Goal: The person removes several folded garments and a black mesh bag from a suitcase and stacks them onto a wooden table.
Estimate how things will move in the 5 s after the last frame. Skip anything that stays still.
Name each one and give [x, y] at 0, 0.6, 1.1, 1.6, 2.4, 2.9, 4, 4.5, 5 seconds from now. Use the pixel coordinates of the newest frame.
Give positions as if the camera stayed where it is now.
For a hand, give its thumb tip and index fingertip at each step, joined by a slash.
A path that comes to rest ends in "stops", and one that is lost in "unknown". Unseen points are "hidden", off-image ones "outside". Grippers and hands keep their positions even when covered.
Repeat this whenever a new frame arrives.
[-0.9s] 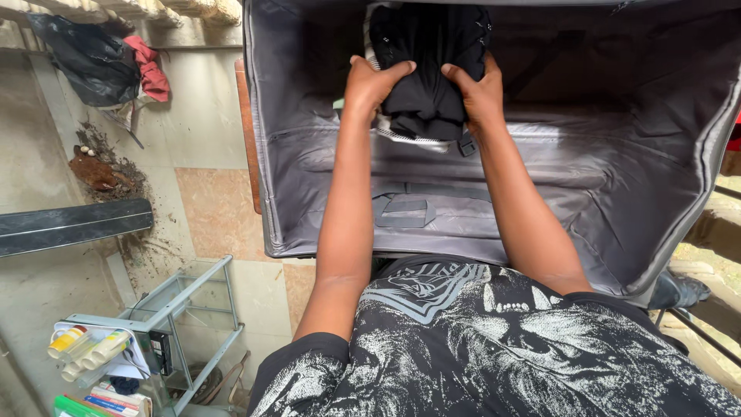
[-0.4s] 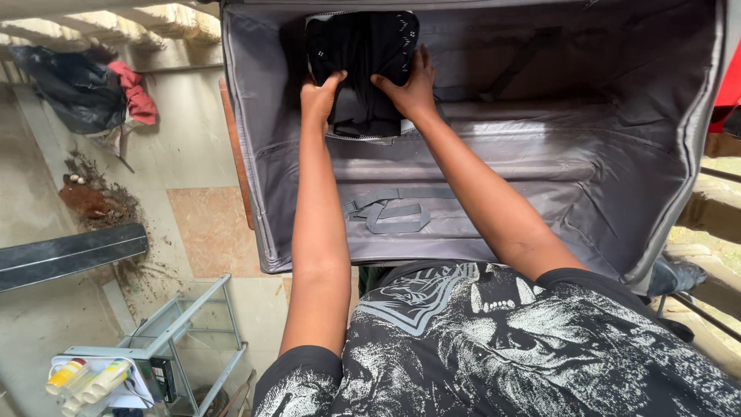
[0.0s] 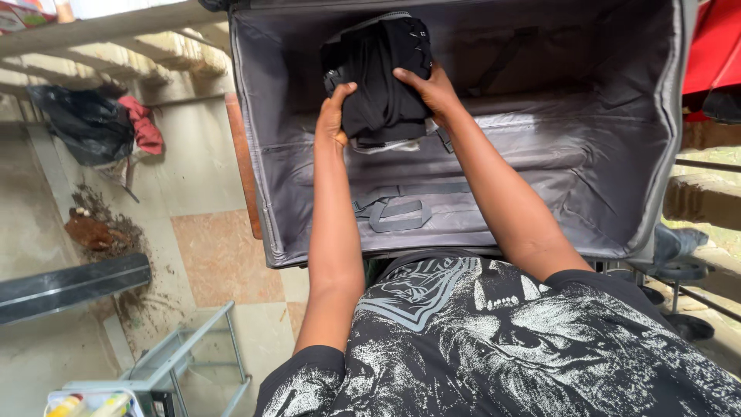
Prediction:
folded black and white garment stack: [379, 81] [476, 186] [540, 371] outside outside outside outside outside outside
left hand: [353, 87]/[361, 88] [441, 171]/[454, 151] [526, 339]/[537, 309] outside outside outside outside unknown
right hand: [399, 74]/[415, 59] [521, 186]/[511, 157] [593, 407]/[597, 351] outside outside outside unknown

